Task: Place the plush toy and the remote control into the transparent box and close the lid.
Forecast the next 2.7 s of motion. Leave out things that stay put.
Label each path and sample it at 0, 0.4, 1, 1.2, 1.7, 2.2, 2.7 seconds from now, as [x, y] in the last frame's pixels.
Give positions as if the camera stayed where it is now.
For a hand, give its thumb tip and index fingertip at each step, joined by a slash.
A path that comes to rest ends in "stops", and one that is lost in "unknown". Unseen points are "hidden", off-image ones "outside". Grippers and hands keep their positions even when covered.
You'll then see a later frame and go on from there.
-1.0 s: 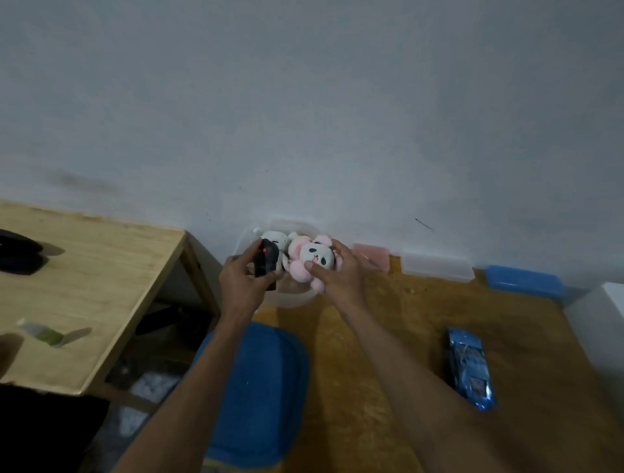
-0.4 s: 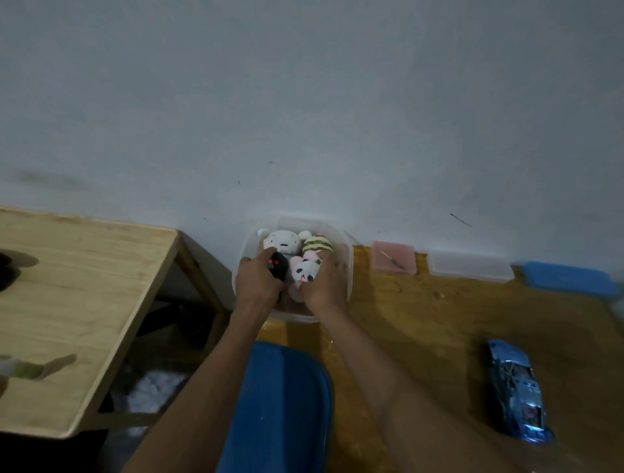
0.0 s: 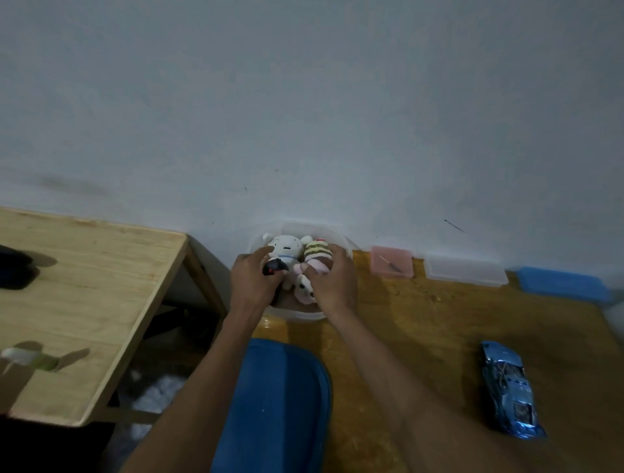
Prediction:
black remote control: [274, 270] [267, 285] [267, 285] [267, 285] hidden hidden hidden
blue plastic lid: [271, 412] [271, 412] [270, 409] [275, 392] [295, 265] [297, 264] [300, 266]
left hand: [284, 273]/[271, 251] [256, 336]/[233, 317] [253, 450]/[213, 396] [266, 438]/[211, 382] [290, 288]/[241, 251] [286, 273]/[251, 243] [287, 272]/[255, 246]
right hand: [302, 262]/[325, 244] [320, 331]/[340, 307] [282, 448]/[331, 387] [286, 442]/[337, 370] [306, 292]/[354, 249] [305, 279]/[351, 247] [307, 279]/[352, 249]

